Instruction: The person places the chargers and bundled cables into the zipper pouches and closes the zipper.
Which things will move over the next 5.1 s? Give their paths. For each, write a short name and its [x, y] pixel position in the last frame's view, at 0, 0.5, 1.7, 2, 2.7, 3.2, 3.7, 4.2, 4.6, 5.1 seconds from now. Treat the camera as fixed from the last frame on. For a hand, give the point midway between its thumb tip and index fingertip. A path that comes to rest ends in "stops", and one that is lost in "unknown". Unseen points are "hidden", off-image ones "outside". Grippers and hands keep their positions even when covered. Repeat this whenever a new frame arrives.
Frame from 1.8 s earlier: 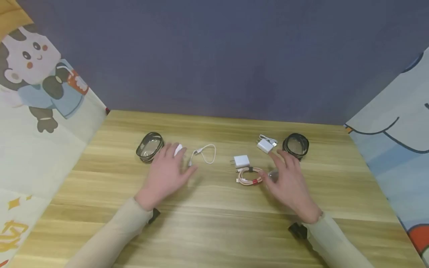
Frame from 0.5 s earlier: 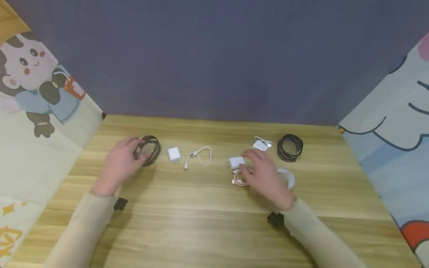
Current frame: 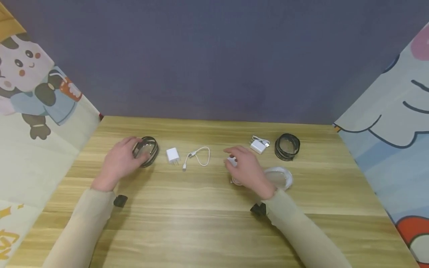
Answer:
short white USB cable: [197, 156] [197, 156] [191, 157] [190, 156] [189, 157] [189, 158] [188, 160] [191, 157] [188, 159] [182, 157]
right hand: [226, 155] [213, 153] [192, 154] [191, 155] [192, 157] [193, 159] [192, 157] [191, 152] [189, 150] [186, 150]

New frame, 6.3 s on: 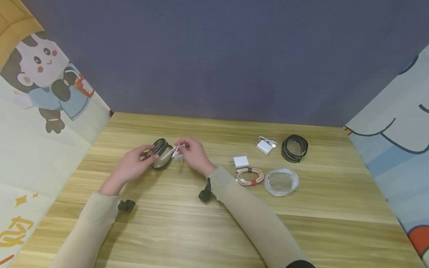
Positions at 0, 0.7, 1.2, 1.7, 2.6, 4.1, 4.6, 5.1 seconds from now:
short white USB cable: [172, 153] [171, 162] [172, 161] [171, 162] [168, 162] [169, 164] [168, 162] [165, 161]
right hand: [177, 146] [174, 152] [178, 158] [177, 166] [172, 153] [176, 164] [172, 159] [169, 153]

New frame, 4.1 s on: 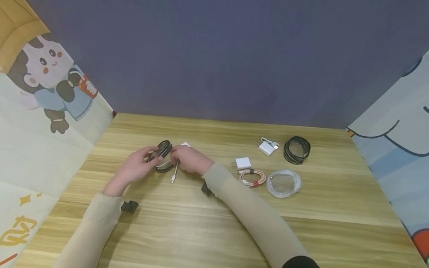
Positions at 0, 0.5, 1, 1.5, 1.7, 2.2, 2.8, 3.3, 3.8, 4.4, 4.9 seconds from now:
right hand: [178, 165] [174, 159] [171, 153] [171, 155] [171, 155] [172, 157] [175, 154] [183, 148] [189, 151] [186, 151] [187, 156]

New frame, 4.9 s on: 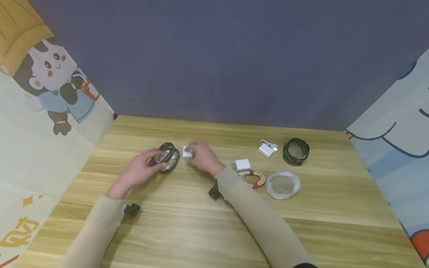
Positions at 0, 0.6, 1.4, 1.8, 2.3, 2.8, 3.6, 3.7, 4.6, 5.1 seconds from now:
white wall charger: [188, 152] [187, 153] [185, 153] [180, 153] [175, 156] [171, 157] [168, 159] stops
right hand: [187, 157] [189, 156] [187, 156] [182, 157] [176, 158] [171, 158] [170, 161] [170, 161] [183, 154] [180, 156]

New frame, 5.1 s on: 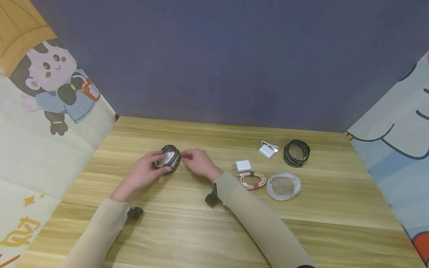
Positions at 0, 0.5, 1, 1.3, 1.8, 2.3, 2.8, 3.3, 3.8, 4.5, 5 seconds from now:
short white USB cable: hidden hidden hidden hidden [166, 158] [163, 158] [162, 155] [166, 159] [170, 165] [173, 165] hidden
left hand: [168, 162] [170, 163] [167, 156] [165, 153] [167, 155] [165, 155] [165, 154] [168, 150] [174, 156] [179, 156] [180, 159]
right hand: [181, 157] [180, 157] [181, 156] [182, 157] [181, 156] [177, 158] [180, 156] [181, 154] [184, 153] [190, 152] [192, 155]

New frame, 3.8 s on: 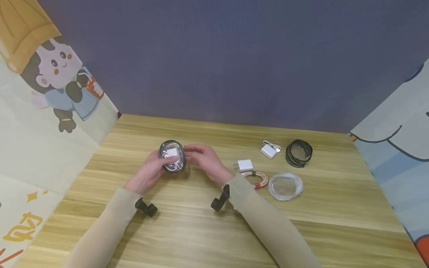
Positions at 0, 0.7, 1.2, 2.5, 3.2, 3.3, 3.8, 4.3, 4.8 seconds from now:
clear zipper pouch with black trim: [172, 156] [176, 156] [178, 158] stops
right hand: [186, 152] [192, 151] [194, 153] [188, 165] [183, 171] [184, 171] [191, 166] [194, 168] [190, 165]

